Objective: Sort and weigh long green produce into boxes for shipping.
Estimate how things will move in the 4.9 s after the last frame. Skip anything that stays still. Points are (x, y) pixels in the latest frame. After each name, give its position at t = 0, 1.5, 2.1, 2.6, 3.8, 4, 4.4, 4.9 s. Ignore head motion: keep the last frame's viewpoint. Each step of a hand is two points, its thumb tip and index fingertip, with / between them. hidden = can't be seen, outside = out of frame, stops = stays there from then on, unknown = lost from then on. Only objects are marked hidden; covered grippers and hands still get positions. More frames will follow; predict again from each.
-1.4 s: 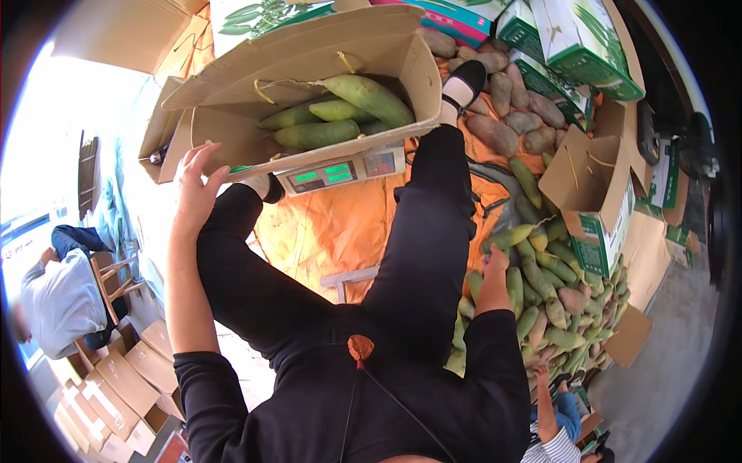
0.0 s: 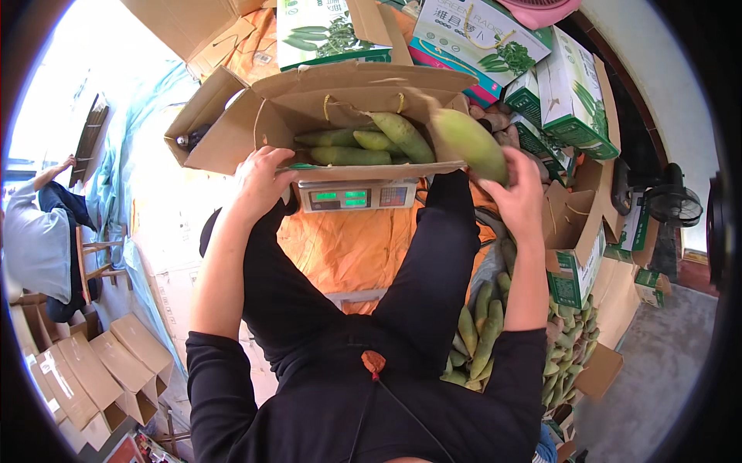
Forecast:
green-and-white cardboard gift box: (354, 122) (357, 140) (359, 128) (356, 124) (357, 121) (360, 123) (364, 125) (361, 119)
long green radish: (467, 142) (322, 132) stops
tapered green radish with long root: hidden hidden hidden (481, 267) (293, 150) stops
left hand: (292, 173)/(290, 155) (281, 159)/(280, 150) (283, 159)/(281, 150) (285, 161)/(284, 149) (274, 143)/(272, 133) (278, 142)/(275, 131) (273, 139)/(270, 129) (257, 137)/(238, 117)
right hand: (488, 182)/(503, 150) (471, 291)/(476, 286) (451, 326)/(460, 312) (470, 275)/(486, 263) (437, 107)/(444, 91) (466, 117)/(471, 106) (480, 120)/(484, 112) (469, 125)/(476, 121)

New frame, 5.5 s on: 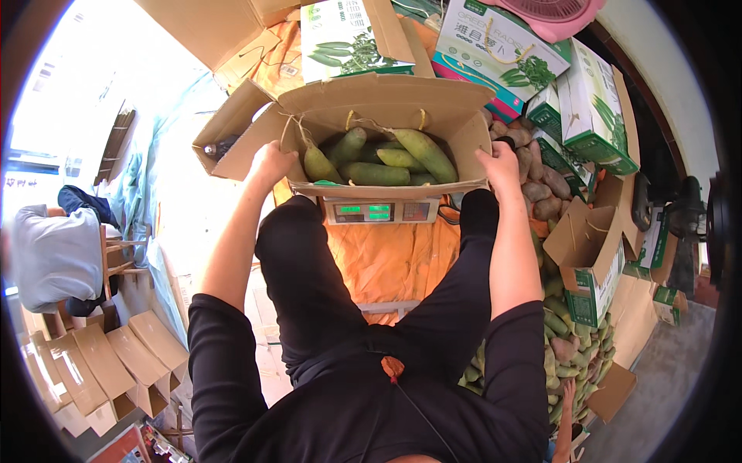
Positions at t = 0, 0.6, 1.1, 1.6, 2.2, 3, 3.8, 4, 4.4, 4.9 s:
green-and-white cardboard gift box: (385, 137) (382, 136) (314, 112) (177, 257) (248, 348) (248, 356) (248, 356) (248, 356) (248, 356) hidden
green-and-white cardboard gift box: (587, 259) (587, 259) (587, 259) (587, 259) (587, 259) (587, 259) (590, 251) (587, 257) (588, 252) (584, 280)
long green radish: (347, 147) (347, 147) (287, 126) (178, 258) hidden hidden hidden hidden hidden hidden
tapered green radish with long root: (320, 166) (320, 166) (256, 158) (172, 294) hidden hidden hidden hidden hidden hidden
left hand: (294, 155)/(282, 156) (296, 142)/(288, 134) (194, 131)/(204, 125) (135, 294)/(136, 285) (220, 367)/(217, 364) (262, 278)/(256, 258) (288, 324)/(285, 313) (282, 321)/(281, 313) (289, 286)/(289, 280) (253, 217)/(255, 206)
right hand: (477, 151)/(487, 146) (485, 138)/(489, 137) (469, 107)/(469, 98) (232, 214)/(248, 180) (265, 325)/(265, 301) (273, 211)/(269, 202) (572, 270)/(575, 260) (575, 282)/(577, 276) (585, 282)/(586, 280) (617, 294)/(623, 293)

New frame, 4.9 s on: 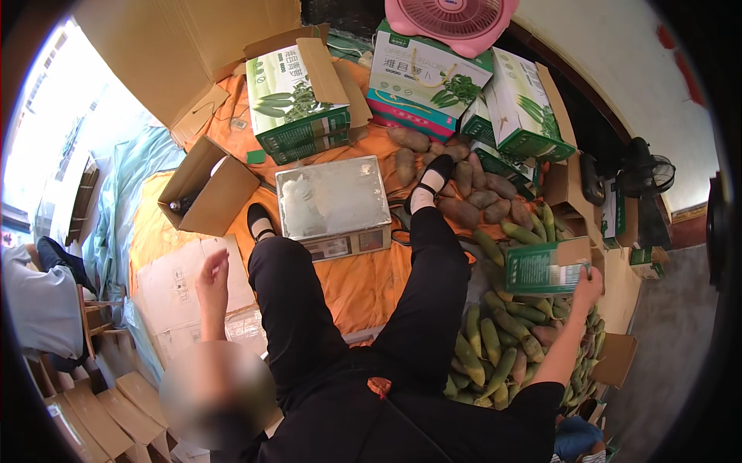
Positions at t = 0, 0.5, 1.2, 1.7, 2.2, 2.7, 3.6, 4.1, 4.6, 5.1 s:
green-and-white cardboard gift box: (547, 266) (531, 189) (342, 169) (348, 176) (339, 184) (345, 184) (345, 181) (335, 178) stops
long green radish: hidden hidden hidden hidden hidden (461, 342) (458, 353) (466, 322) (414, 176) (313, 212)
left hand: (224, 262)/(224, 251) (285, 228)/(291, 202) (286, 218)/(269, 194) (304, 223)/(298, 193) (300, 233)/(297, 202) (277, 222)/(282, 210) (283, 227)/(287, 221) (287, 230)/(295, 223) (287, 233)/(298, 227) (292, 232)/(302, 228)
right hand: (584, 269)/(590, 267) (614, 221)/(611, 214) (314, 232)/(309, 191) (414, 194)/(411, 198) (396, 199)/(393, 189) (448, 292)/(448, 289) (459, 383)/(477, 367) (463, 351)/(478, 340) (449, 215)/(457, 179) (334, 212)/(333, 207)

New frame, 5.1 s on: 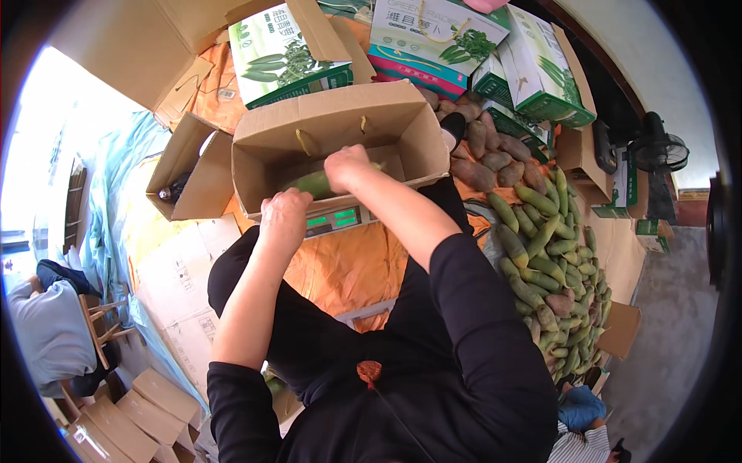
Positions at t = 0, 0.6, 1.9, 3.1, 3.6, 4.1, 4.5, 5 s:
long green radish: (318, 184) hidden (344, 186) stops
green radish with pale tip: hidden hidden (456, 313) (359, 164) (366, 158) stops
left hand: (296, 210)/(306, 204) (292, 209)/(299, 202) (288, 213)/(300, 204) (295, 213)/(304, 206) (294, 207)/(300, 197) (287, 208)/(292, 193) (286, 210)/(293, 196) (294, 209)/(299, 203)
right hand: (341, 182)/(339, 176) (479, 182)/(480, 170) (449, 324)/(461, 313) (364, 162)/(359, 143) (487, 187)/(488, 174) (450, 321)/(450, 315) (447, 316)/(446, 313) (444, 318)/(443, 321)

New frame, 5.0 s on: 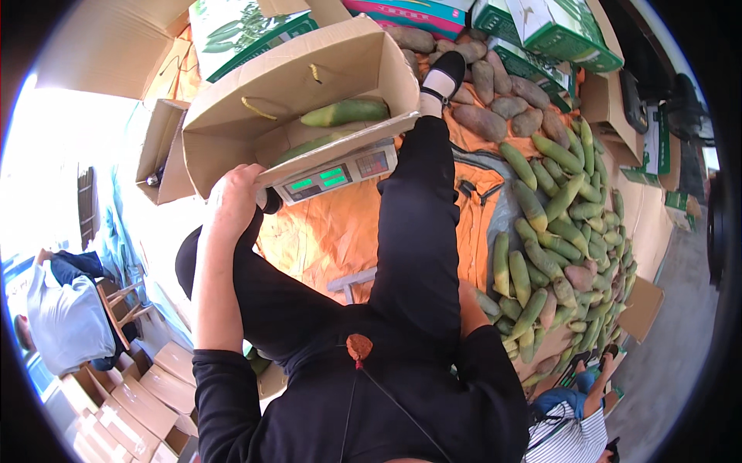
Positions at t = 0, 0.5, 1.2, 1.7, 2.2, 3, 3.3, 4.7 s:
dark green radish with yellow end: (487, 304) (489, 284) (477, 76) (273, 133) (307, 129) stops
slender green radish: (501, 264) (501, 264) (501, 264) (501, 264) (501, 264) (498, 257) (495, 256) (539, 185)
right hand: (453, 283)/(453, 285) (504, 262)/(500, 262) (607, 58)/(575, 44) (261, 97)/(265, 99) (516, 167)/(512, 164) (491, 282)/(505, 279) (495, 281)/(503, 275) (547, 193)/(570, 175)

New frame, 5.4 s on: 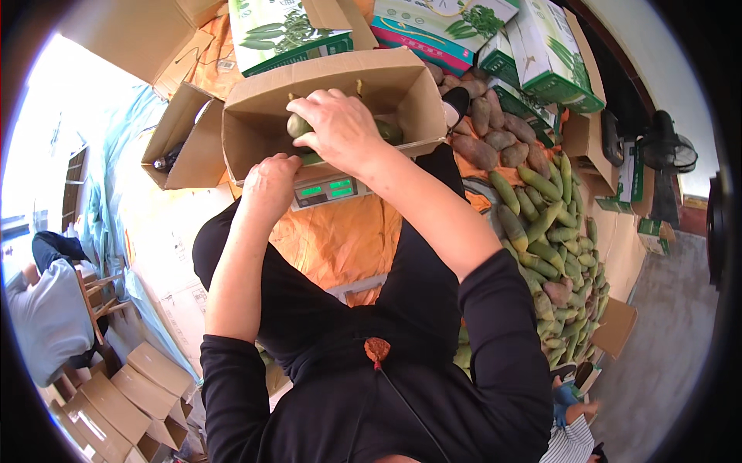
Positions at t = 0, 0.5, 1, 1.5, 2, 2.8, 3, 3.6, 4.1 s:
slender green radish: (301, 125) (323, 155) (323, 155) (323, 155) (323, 155) (323, 155) (323, 155) hidden hidden
thick green radish: (496, 289) (496, 289) (486, 282) (482, 290) (478, 274) (379, 110) (321, 118) (279, 132) (279, 132)
left hand: (286, 177)/(294, 172) (283, 174)/(289, 162) (282, 174)/(287, 155) (286, 181)/(288, 167) (289, 179)/(289, 168) (285, 177)/(292, 171) (287, 177)/(294, 171) (285, 172)/(292, 154) (281, 172)/(287, 153)
right hand: (300, 142)/(295, 107) (494, 173)/(495, 163) (479, 286)/(488, 279) (480, 304)/(496, 296) (473, 293)/(489, 283) (417, 139)/(412, 98) (352, 132)/(342, 105) (486, 212)/(489, 203) (422, 309)/(424, 305)

